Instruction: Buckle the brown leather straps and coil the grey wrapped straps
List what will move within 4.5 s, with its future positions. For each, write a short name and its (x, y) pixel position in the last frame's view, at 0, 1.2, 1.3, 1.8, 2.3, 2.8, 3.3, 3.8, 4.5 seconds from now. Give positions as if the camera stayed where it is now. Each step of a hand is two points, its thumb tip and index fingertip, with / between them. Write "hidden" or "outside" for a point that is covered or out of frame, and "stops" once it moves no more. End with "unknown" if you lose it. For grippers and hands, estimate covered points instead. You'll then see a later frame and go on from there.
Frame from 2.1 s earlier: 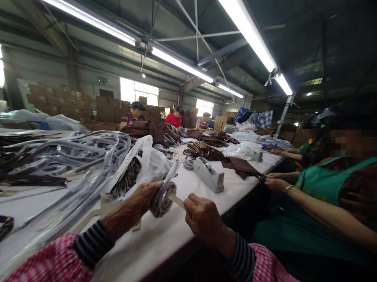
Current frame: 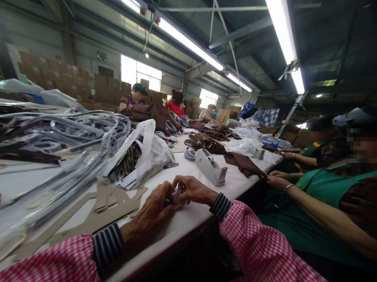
grey plastic-wrapped strap: (169, 201) (170, 200) (172, 199) (172, 184) (170, 187) (172, 194) (170, 190) (169, 185) (167, 177)
white paper strip: hidden hidden hidden (170, 185) (172, 186) (174, 197) (173, 192) (171, 186) (168, 177)
left hand: (175, 205)/(174, 198) (175, 206)/(177, 203) (174, 206)/(175, 205) (171, 186)/(168, 190) (172, 188)/(170, 189) (175, 199)/(172, 199) (173, 194)/(170, 195) unknown
right hand: (177, 202)/(173, 195) (175, 200)/(175, 200) (175, 201)/(175, 202) (178, 191)/(170, 180) (197, 180)/(194, 171) (219, 163)/(223, 167) (225, 162)/(226, 166) (222, 176)/(229, 182) (169, 177)/(177, 186)

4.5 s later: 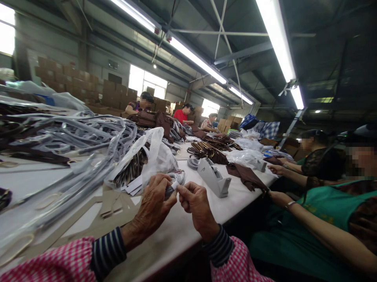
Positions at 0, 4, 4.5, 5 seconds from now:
grey plastic-wrapped strap: hidden hidden (203, 206) (201, 215)

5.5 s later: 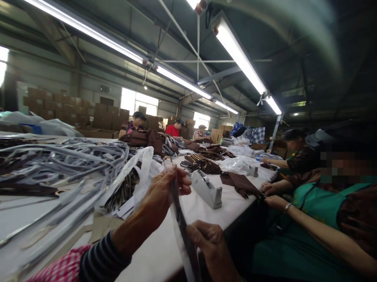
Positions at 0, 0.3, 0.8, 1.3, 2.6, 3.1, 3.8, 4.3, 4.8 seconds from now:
grey plastic-wrapped strap: (181, 223) (173, 219) (162, 206) (162, 193) (201, 175) (211, 174) (211, 226) (201, 219) (206, 212)
left hand: (178, 165)/(184, 173) (170, 158)/(176, 167) (151, 146)/(156, 155) (155, 150)/(159, 158) unknown
right hand: (186, 226)/(192, 247) (174, 204)/(170, 219) (165, 190)/(162, 206) (166, 187)/(167, 203) (310, 225)/(316, 232) (327, 210)/(324, 217) (211, 229)/(214, 207) (208, 219)/(214, 233) (211, 210)/(207, 214)

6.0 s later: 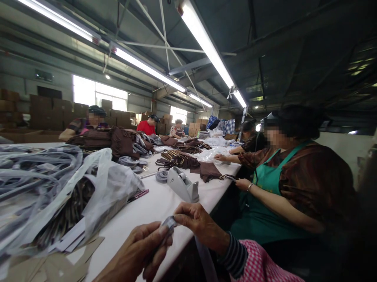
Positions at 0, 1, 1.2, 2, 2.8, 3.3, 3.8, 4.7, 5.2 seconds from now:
grey plastic-wrapped strap: (168, 227) (156, 219) (166, 216) (133, 190) (158, 221) (147, 185) (145, 210) (139, 246) (141, 252)
left hand: (172, 222)/(171, 247) (161, 232)/(158, 236) (164, 218)/(159, 240) (137, 195)/(142, 195) (162, 195)/(156, 234) (156, 195)/(151, 197) unknown
right hand: (170, 215)/(171, 224) (177, 226)/(179, 210) (172, 200)/(176, 205) (135, 250)/(121, 268) (180, 203)/(170, 200) (143, 232)/(133, 246) (152, 221)/(150, 234) (152, 238)/(159, 249) (150, 250)/(152, 246)

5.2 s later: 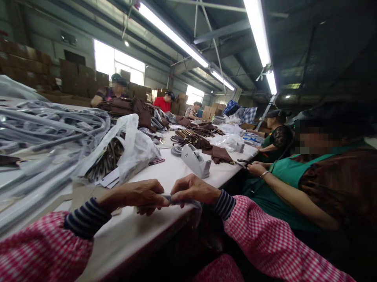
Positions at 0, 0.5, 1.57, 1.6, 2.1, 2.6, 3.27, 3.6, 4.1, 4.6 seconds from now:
grey plastic-wrapped strap: (164, 200) (161, 201) (164, 174) (163, 173) (156, 166) (164, 171) (163, 177) (169, 179) (161, 174) (168, 179)
left hand: (170, 205)/(156, 211) (174, 201)/(164, 207) (167, 154)/(170, 177) (165, 153)/(169, 174) (157, 154)/(163, 160) (168, 180)/(171, 166) (165, 191)/(168, 184) (170, 191)/(169, 188) (174, 185)/(174, 189) unknown
right hand: (172, 200)/(172, 198) (164, 188)/(169, 193) (165, 178)/(164, 186) (164, 176)/(163, 184) (156, 177)/(155, 177) unknown

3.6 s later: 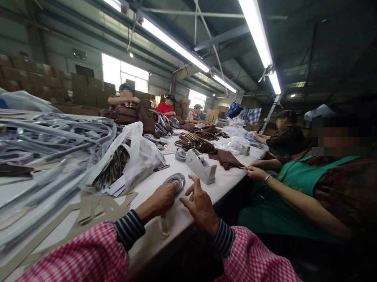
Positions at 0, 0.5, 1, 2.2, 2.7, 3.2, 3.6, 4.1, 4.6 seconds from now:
grey plastic-wrapped strap: (174, 186) (166, 181) (173, 186) (173, 196) (173, 195) (168, 186) (165, 187) stops
left hand: (175, 198)/(174, 195) (180, 192)/(179, 196) unknown
right hand: (182, 199)/(185, 180) (184, 194)/(180, 189) (187, 195)/(183, 192) (183, 198)/(175, 194) (183, 198)/(176, 193) (168, 202)/(165, 193) (181, 192)/(180, 191) (168, 198)/(171, 201) (171, 198)/(168, 198)

